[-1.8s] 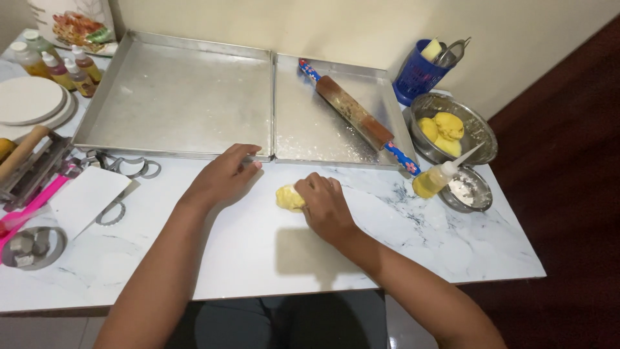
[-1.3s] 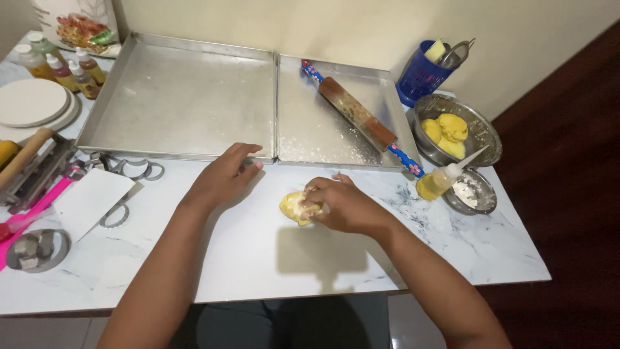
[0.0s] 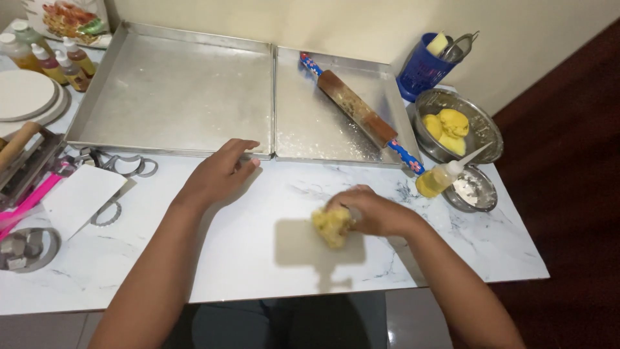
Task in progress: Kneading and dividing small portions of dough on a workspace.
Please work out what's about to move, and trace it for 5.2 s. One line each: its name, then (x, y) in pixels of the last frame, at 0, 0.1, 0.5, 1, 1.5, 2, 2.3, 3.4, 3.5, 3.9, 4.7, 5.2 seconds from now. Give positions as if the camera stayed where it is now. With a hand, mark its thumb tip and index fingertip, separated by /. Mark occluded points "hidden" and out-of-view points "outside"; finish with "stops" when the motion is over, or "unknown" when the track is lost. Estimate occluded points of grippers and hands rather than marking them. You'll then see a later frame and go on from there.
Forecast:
yellow dough portion: (331, 225) (331, 228) (309, 205) (306, 197) (314, 207) (301, 199) (307, 201) stops
right hand: (344, 235)/(326, 216) (341, 237)/(327, 217) (315, 208)/(312, 190) (319, 215)/(304, 178) (317, 221)/(309, 193) (311, 205)/(304, 191) (313, 211)/(312, 166) (320, 240)/(308, 160) (330, 232)/(303, 156) (331, 228)/(293, 154) (344, 198)/(316, 144) (329, 190)/(322, 144)

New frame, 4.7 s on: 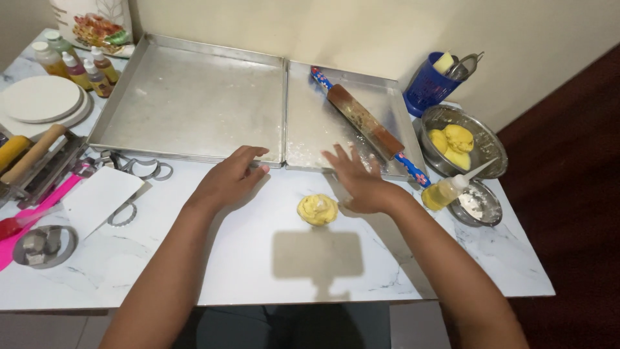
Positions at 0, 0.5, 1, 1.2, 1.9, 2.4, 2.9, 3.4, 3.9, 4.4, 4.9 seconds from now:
right hand: (351, 206)/(325, 152) (336, 197)/(331, 153) (336, 207)/(332, 158) (331, 208)/(331, 159) (337, 195)/(347, 158) (413, 179)/(371, 148) (325, 223)/(326, 172) (322, 219)/(324, 187) (319, 221)/(320, 208) (319, 234)/(319, 211) (308, 230)/(292, 207)

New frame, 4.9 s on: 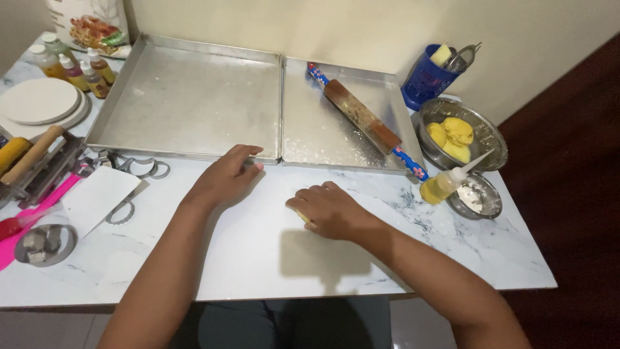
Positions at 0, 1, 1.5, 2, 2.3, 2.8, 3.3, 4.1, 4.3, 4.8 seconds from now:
yellow dough portion: (305, 214) (302, 226) (303, 196) (306, 203) (301, 204) (291, 201) (299, 204) (297, 208) (295, 209) (306, 211)
right hand: (307, 227)/(290, 205) (306, 230)/(293, 204) (302, 209)/(295, 178) (311, 204)/(292, 174) (308, 210)/(294, 193) (303, 196)/(295, 191) (305, 194)/(298, 181) (305, 208)/(284, 200) (297, 202)/(287, 199) (320, 225)/(305, 205)

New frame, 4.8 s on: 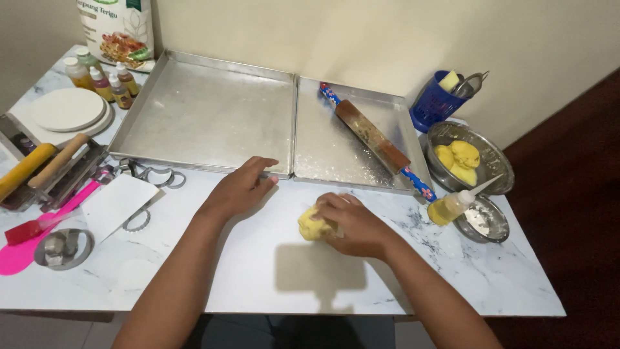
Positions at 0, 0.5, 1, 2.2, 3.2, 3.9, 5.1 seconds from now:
yellow dough portion: (315, 224) (327, 233) (320, 224) (317, 231) (318, 224) (318, 224) (344, 217)
white plastic dough scraper: (118, 206) (118, 206) (118, 206) (118, 206) hidden (130, 171) hidden
left hand: (277, 179)/(276, 164) (276, 178)/(275, 164) (280, 179)/(279, 165) (282, 182)/(282, 166) (159, 182)/(150, 151) (142, 205)/(107, 154) (343, 219)/(329, 193)
right hand: (328, 238)/(314, 219) (335, 247)/(310, 217) (328, 229)/(321, 219) (326, 244)/(308, 221) (334, 206)/(329, 179) (332, 219)/(328, 205) (344, 224)/(338, 208)

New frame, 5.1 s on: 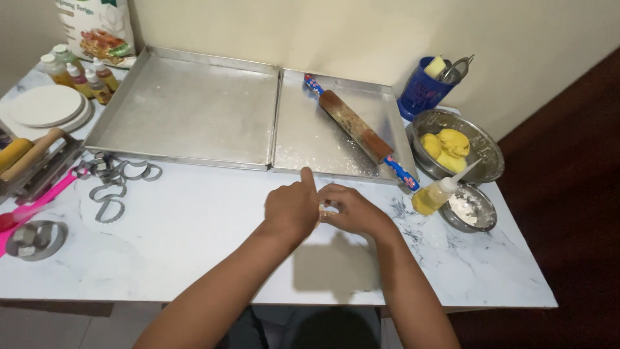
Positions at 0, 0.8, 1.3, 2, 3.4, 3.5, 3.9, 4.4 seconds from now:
yellow dough portion: (320, 211) (280, 214) (285, 214) (283, 207) (320, 208) stops
left hand: (318, 213)/(302, 187) (318, 193)/(314, 185) (322, 191)/(316, 185) (315, 189)/(311, 177) (314, 187)/(312, 184) (311, 190)/(309, 185) (310, 200)/(308, 194) (309, 200)/(308, 191)
right hand: (319, 219)/(314, 203) (326, 208)/(323, 197) (327, 206)/(324, 196) (320, 226)/(317, 197) (317, 219)/(316, 202) stops

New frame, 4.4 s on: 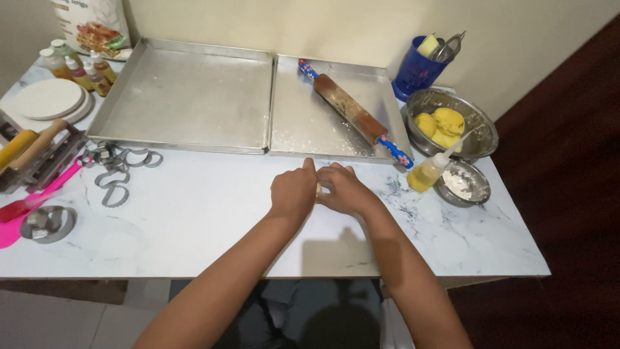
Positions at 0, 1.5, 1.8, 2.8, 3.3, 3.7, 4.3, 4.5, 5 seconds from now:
yellow dough portion: (319, 190) hidden hidden hidden hidden (286, 184) (307, 188) (314, 189) (296, 189)
white plastic dough scraper: hidden hidden hidden hidden hidden hidden hidden (299, 202) (253, 152)
left hand: (307, 182)/(305, 174) (312, 165)/(310, 161) (312, 162)/(310, 161) (309, 179)/(308, 175) (317, 170)/(312, 169) (316, 163)/(312, 161) (311, 181)/(309, 176) (297, 173)/(294, 165) (242, 126)/(244, 127)
right hand: (314, 201)/(309, 185) (315, 199)/(310, 184) (316, 196)/(313, 182) (317, 192)/(318, 185) (318, 192)/(315, 185) (317, 191)/(316, 184) (321, 192)/(319, 185) (322, 198)/(313, 187) (301, 217)/(301, 172)

